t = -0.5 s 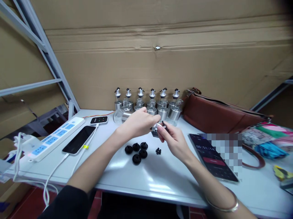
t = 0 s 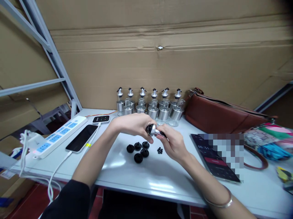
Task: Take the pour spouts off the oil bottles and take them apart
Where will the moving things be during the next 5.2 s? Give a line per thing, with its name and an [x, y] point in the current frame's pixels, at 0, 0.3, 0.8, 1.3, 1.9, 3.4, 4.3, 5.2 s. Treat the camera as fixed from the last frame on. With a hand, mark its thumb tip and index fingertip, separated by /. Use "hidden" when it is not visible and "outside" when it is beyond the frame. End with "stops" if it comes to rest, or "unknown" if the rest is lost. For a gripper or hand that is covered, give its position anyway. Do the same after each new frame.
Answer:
glass oil bottle with steel sleeve: [126, 126] [125, 134] [112, 113] [118, 114] stops
silver pour spout body: [155, 131] [152, 134] [169, 122] [163, 125] [163, 124] [140, 124] stops
black round spout stopper: [150, 130] [147, 133] [164, 121] [157, 123] [157, 122] [136, 125] stops
black spout lever: [163, 134] [158, 142] [176, 126] [170, 129] [170, 127] [164, 124] [161, 134] [160, 131]
left hand: [152, 142]/[148, 136] [148, 151]/[148, 146] [124, 97]/[117, 100] [121, 98]/[119, 101] [119, 102]/[115, 97] [143, 127]/[141, 123] stops
right hand: [158, 135]/[152, 133] [157, 140]/[151, 138] [172, 126]/[167, 126] [164, 129]/[160, 128] [165, 128]/[161, 127] [165, 124]/[162, 125] [165, 138]/[161, 140] [162, 139]/[151, 134]

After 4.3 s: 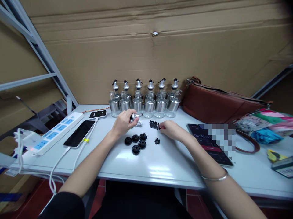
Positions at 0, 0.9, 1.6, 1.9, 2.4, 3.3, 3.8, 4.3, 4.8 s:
silver pour spout body: [136, 116] [137, 117] [138, 118] [138, 118] [139, 119] [144, 120] [146, 121] [145, 125] [143, 124]
small black spout cap: [142, 114] [143, 116] [144, 117] [144, 117] [144, 117] [150, 120] [150, 121] stops
left hand: [138, 117]/[136, 115] [139, 119]/[137, 116] [140, 119]/[137, 117] [140, 119]/[138, 117] [141, 120]/[139, 118] [146, 125]/[143, 119] [148, 124]/[149, 122] [148, 127]/[148, 125] [147, 125]/[147, 122]
right hand: [162, 129]/[159, 132] [159, 130]/[148, 126] [153, 133]/[148, 127] [148, 133]/[148, 130] [149, 131]/[150, 133] [150, 122]/[146, 121] [150, 123]/[148, 126] [150, 126]/[149, 129] [149, 124]/[146, 125]

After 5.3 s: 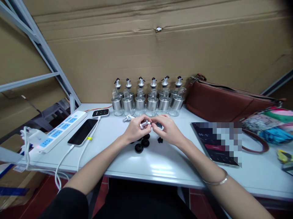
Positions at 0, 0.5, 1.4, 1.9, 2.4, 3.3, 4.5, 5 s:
left hand: [150, 126]/[150, 124] [150, 128]/[152, 126] [154, 128]/[155, 126] [152, 129]/[149, 117] [151, 133]/[151, 119] [151, 133]/[151, 119] [150, 123]/[151, 122] [152, 125]/[146, 119]
right hand: [152, 124]/[149, 125] [153, 125]/[154, 129] [154, 125]/[156, 130] [151, 122]/[149, 124] [152, 125]/[150, 128] stops

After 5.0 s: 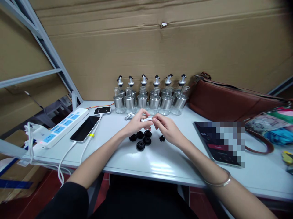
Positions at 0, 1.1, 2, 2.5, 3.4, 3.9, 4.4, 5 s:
silver pour spout body: [147, 119] [151, 119] [140, 115] [140, 114] [149, 120] [153, 115] [151, 120] [148, 122]
black round spout stopper: hidden hidden [139, 119] [138, 119] [150, 117] [158, 116] [156, 121] [155, 122]
small black spout cap: hidden [155, 118] [159, 125] [160, 131] [163, 137] stops
left hand: [155, 123]/[149, 117] [154, 116]/[151, 119] [142, 106]/[140, 109] [140, 107]/[140, 109] [152, 113]/[150, 114] [150, 122]/[155, 112] [154, 126]/[157, 117] [155, 129]/[150, 122]
right hand: [153, 119]/[155, 126] [153, 115]/[156, 124] [160, 126]/[158, 127] [163, 131]/[159, 133] [149, 126]/[147, 125] [153, 119]/[157, 117] [151, 123]/[160, 123] [152, 124]/[158, 126]

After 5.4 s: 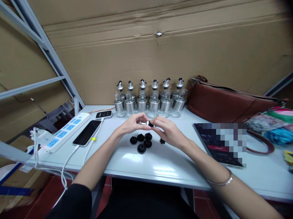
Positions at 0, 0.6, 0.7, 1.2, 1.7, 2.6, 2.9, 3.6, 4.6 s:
silver pour spout body: [146, 123] [149, 122] [148, 121] [147, 122] [145, 119] [133, 115] [133, 119] [134, 119] [130, 119]
black round spout stopper: [151, 124] [154, 121] [153, 119] [153, 121] [152, 120] [151, 123] [148, 132] [148, 131] [143, 135]
left hand: [151, 129]/[147, 124] [153, 126]/[153, 122] [152, 124]/[153, 120] [152, 127]/[152, 120] [152, 126]/[149, 119] [134, 118]/[135, 113] [130, 122]/[136, 118] [132, 120]/[135, 116] [115, 130]/[117, 120]
right hand: [151, 127]/[149, 129] [152, 123]/[155, 125] [151, 123]/[155, 125] [152, 121]/[154, 124] [151, 123]/[151, 124] [154, 125]/[150, 122] [151, 134]/[146, 131] [153, 132]/[146, 131] [153, 130]/[143, 129]

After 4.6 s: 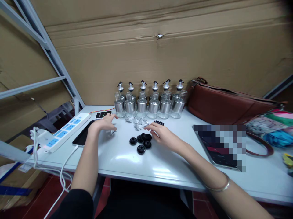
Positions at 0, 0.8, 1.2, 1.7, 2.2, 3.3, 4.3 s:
glass oil bottle with steel sleeve: [176, 97] [176, 97] [176, 97] [177, 96] [192, 66] [170, 120] [182, 114]
silver and black pour spout: [180, 85] [180, 85] [180, 85] [180, 83] [216, 28] [152, 116] [130, 111]
left hand: [115, 130]/[117, 121] [192, 143]/[191, 138] [249, 133]/[238, 121] [245, 124]/[236, 122] [249, 124]/[240, 119] [155, 115]/[163, 112] [129, 104]/[134, 108]
right hand: [153, 132]/[143, 130] [156, 114]/[149, 112] [182, 83]/[186, 81] [175, 88]/[179, 90] [202, 43]/[207, 35] [151, 121]/[154, 115] [182, 105]/[199, 96]

